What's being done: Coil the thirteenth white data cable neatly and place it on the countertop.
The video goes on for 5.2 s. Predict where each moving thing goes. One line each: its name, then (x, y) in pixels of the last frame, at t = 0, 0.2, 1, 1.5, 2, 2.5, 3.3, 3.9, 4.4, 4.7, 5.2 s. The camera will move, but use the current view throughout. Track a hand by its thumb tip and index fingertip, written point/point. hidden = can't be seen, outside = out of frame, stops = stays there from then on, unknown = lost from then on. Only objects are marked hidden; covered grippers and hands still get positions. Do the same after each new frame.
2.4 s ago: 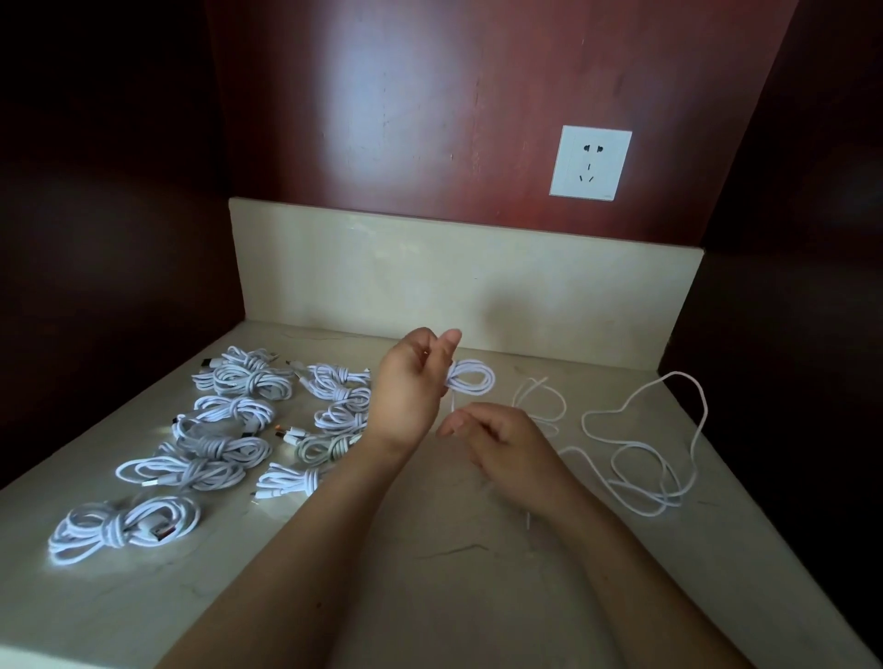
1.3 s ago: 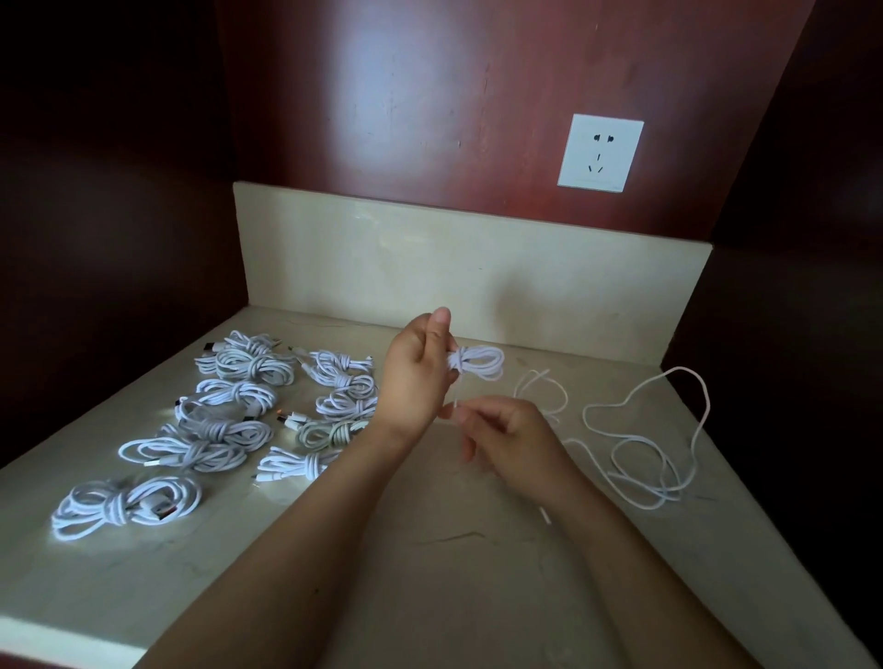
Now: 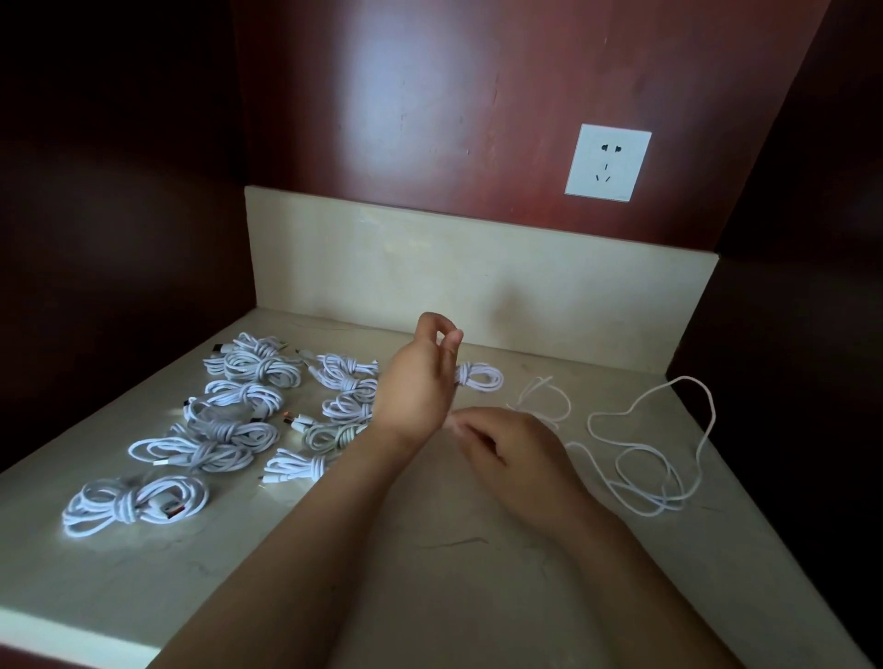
white data cable: (472, 377) (477, 403) (501, 386) (513, 377) (524, 388) (518, 370) (530, 396) (526, 361) (514, 362) (506, 364) (512, 387)
left hand: (459, 327)/(453, 336) (473, 359)/(472, 360) (482, 346)/(492, 373) (493, 344)/(484, 377) (508, 348)/(492, 378) (496, 331)/(483, 365) (509, 351)/(503, 385) (511, 355)/(501, 363) (506, 350)/(505, 371) (509, 359)/(542, 368) (520, 367)/(543, 365)
right hand: (457, 423)/(443, 429) (497, 386)/(476, 385) (482, 393)/(495, 381) (497, 383)/(508, 367) (532, 363)/(524, 362) (515, 385)/(504, 395) (530, 385)/(525, 382) (514, 368)/(492, 380) (525, 370)/(516, 393) (513, 373)/(496, 391) (516, 377)/(525, 416)

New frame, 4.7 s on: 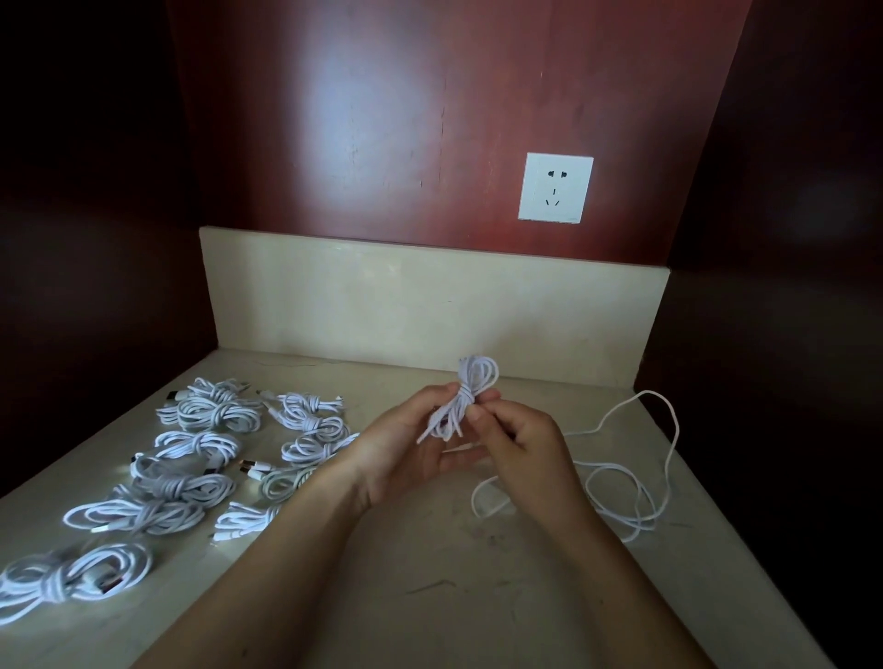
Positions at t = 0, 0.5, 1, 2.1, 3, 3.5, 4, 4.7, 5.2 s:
white data cable: (464, 395) (473, 417) (467, 418) (460, 417) (476, 412) (475, 417) (478, 406) (466, 434) (405, 468)
left hand: (466, 390)/(501, 395) (478, 397)/(501, 393) (469, 400)/(495, 408) (462, 411)/(462, 405) (478, 417)/(475, 401) (492, 433)/(486, 394) (473, 412)/(488, 396) (488, 434)/(478, 409) (383, 496)/(434, 452)
right hand: (470, 404)/(457, 422) (477, 406)/(490, 445) (479, 418)/(471, 428) (487, 418)/(486, 411) (480, 413)/(499, 412) (486, 418)/(485, 409) (477, 406)/(481, 395) (488, 416)/(485, 425) (432, 446)/(428, 452)

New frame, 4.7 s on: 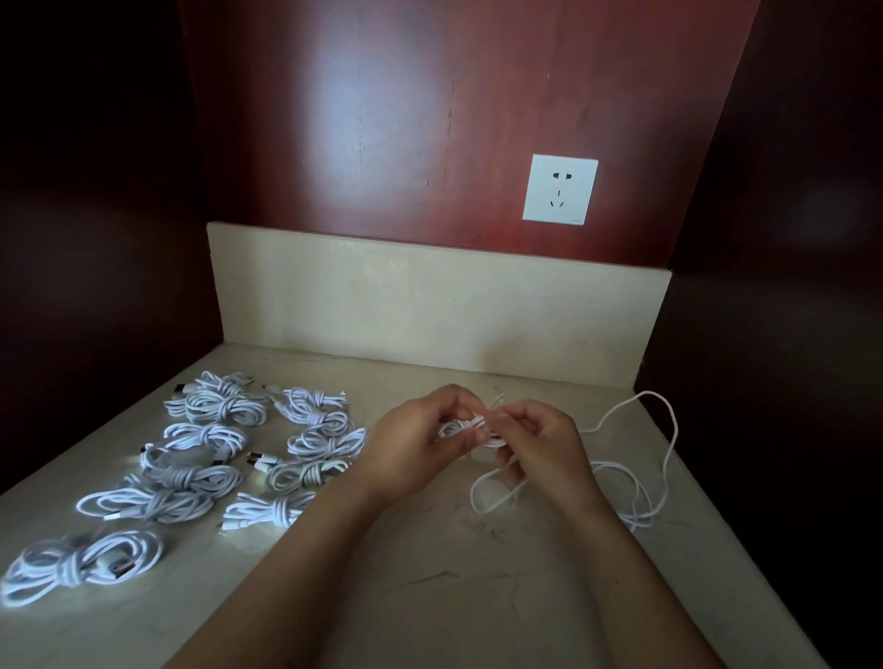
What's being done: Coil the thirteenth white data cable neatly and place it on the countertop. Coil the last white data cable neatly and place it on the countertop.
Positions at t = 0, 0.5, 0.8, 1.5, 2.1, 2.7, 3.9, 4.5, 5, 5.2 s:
white data cable: (468, 430) (407, 463) (323, 520) (278, 523) (307, 486) (277, 494) stops
white data cable: (620, 473) (620, 473) (620, 473) (620, 473) (620, 473) (620, 473) (515, 424) (462, 468) (446, 438) (445, 438)
left hand: (490, 431)/(480, 406) (387, 489)/(437, 447) (302, 546)/(335, 500) (249, 537)/(264, 515) (318, 493)/(301, 465) (484, 472)/(511, 433) (478, 429)/(475, 428) (436, 376)/(455, 382) (427, 371)/(428, 355) (426, 373)/(419, 359)
right hand: (490, 413)/(487, 422) (435, 441)/(431, 447) (354, 512)/(352, 506) (311, 533)/(313, 527) (354, 509)/(324, 464) (527, 497)/(549, 537) (534, 412)/(523, 426) (466, 481)/(450, 441) (431, 480)/(424, 463) (427, 470)/(421, 470)

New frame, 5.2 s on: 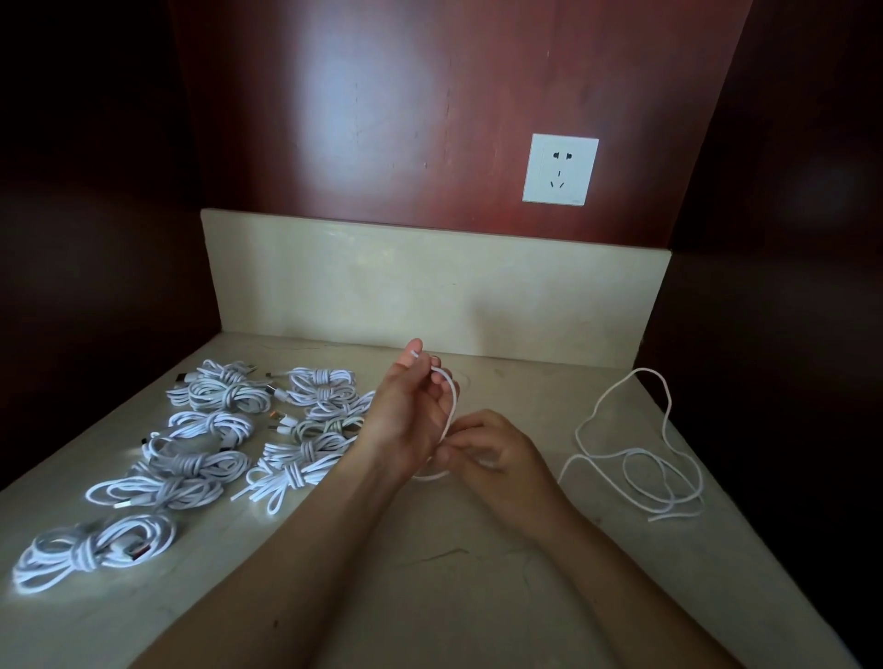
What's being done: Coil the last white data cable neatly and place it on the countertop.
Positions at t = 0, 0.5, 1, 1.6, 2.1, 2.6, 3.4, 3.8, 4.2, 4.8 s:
white data cable: (451, 421) (487, 400) (520, 384) (506, 392) (473, 406) (444, 438) (485, 435) (479, 392) (470, 410) (430, 438)
left hand: (432, 356)/(425, 342) (460, 367)/(445, 364) (448, 368)/(434, 356) (489, 382)/(499, 420) (423, 350)/(465, 362) (359, 334)/(387, 360) (502, 392)/(494, 465) (486, 381)/(514, 419) (469, 366)/(503, 397) (386, 358)/(396, 370)
right hand: (437, 450)/(430, 451) (478, 418)/(475, 417) (532, 388)/(523, 394) (529, 391)/(517, 395) (476, 444)/(466, 424) (467, 480)/(460, 481) (514, 419)/(516, 414) (509, 407)/(516, 406) (490, 421)/(496, 424) (464, 453)/(481, 468)

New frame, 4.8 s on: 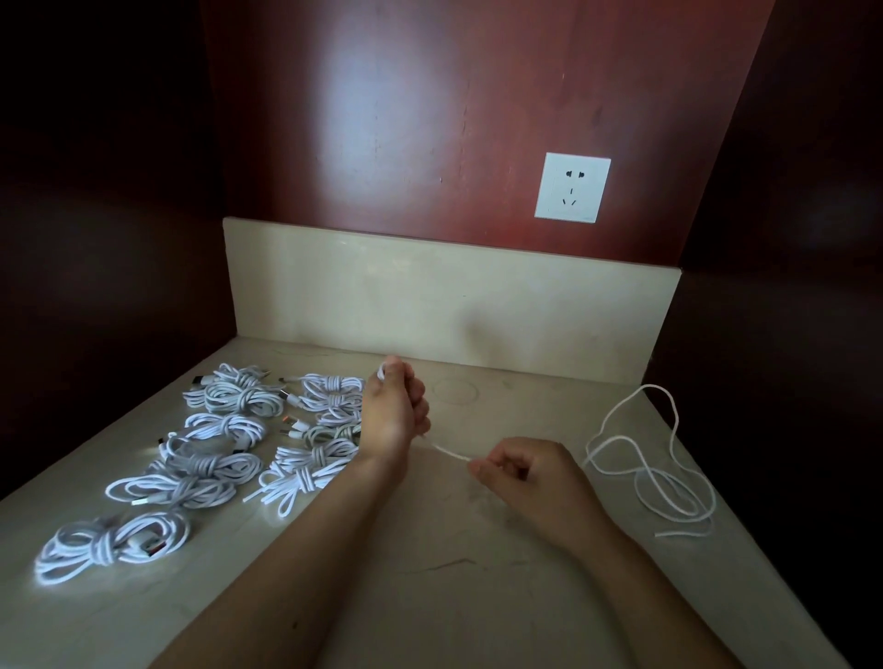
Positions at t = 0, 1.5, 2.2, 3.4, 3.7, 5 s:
white data cable: (439, 447) (451, 409) (455, 461) (445, 404) (431, 424) (467, 414)
left hand: (398, 367)/(408, 379) (436, 352)/(469, 378) (470, 381)/(446, 419) (430, 359)/(473, 372) (408, 357)/(431, 376) (468, 374)/(505, 402)
right hand: (473, 463)/(488, 479) (485, 446)/(481, 449) (465, 465)/(463, 470) (493, 443)/(495, 441) (468, 465)/(465, 461) (521, 419)/(529, 426)

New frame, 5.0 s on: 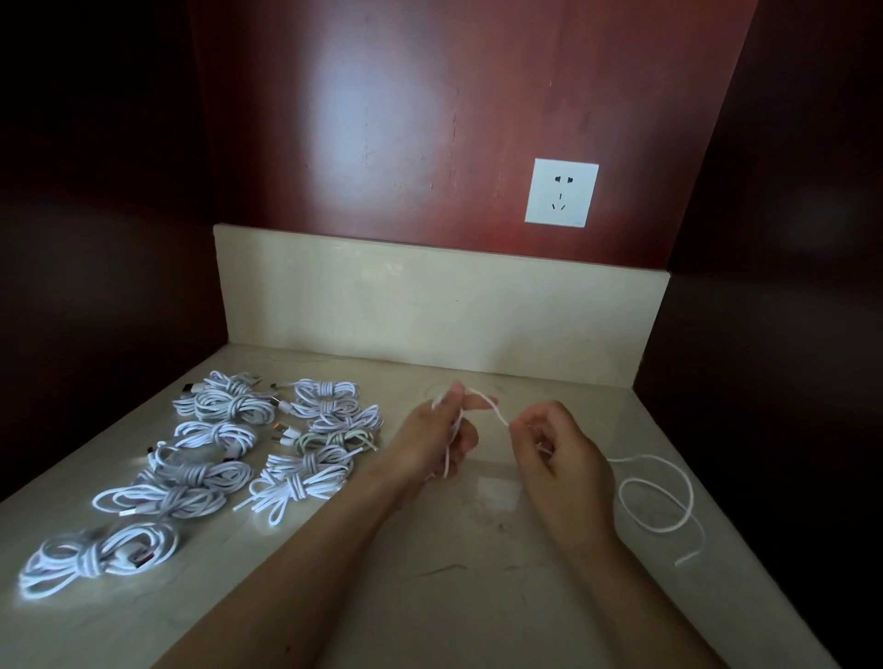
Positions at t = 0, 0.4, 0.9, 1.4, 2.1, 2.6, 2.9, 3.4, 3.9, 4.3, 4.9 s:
white data cable: (458, 419) (440, 420) (427, 465) (469, 473) (460, 405) (416, 441) (440, 469) (472, 456) (436, 407) (444, 424) (461, 434)
left hand: (459, 379)/(496, 406) (426, 360)/(451, 388) (405, 349)/(402, 389) (507, 409)/(491, 480) (452, 377)/(480, 401) (392, 371)/(411, 388) (436, 372)/(432, 413) (501, 409)/(479, 456) (433, 359)/(453, 399) (445, 375)/(451, 418) (482, 390)/(494, 445)
right hand: (512, 424)/(520, 430) (474, 454)/(474, 457) (446, 479)/(453, 485) (490, 435)/(485, 438) (493, 440)/(498, 446) (451, 480)/(461, 482) (458, 479)/(457, 480) (502, 431)/(485, 438) (498, 434)/(521, 471) (486, 451)/(492, 432) (496, 434)/(496, 404)

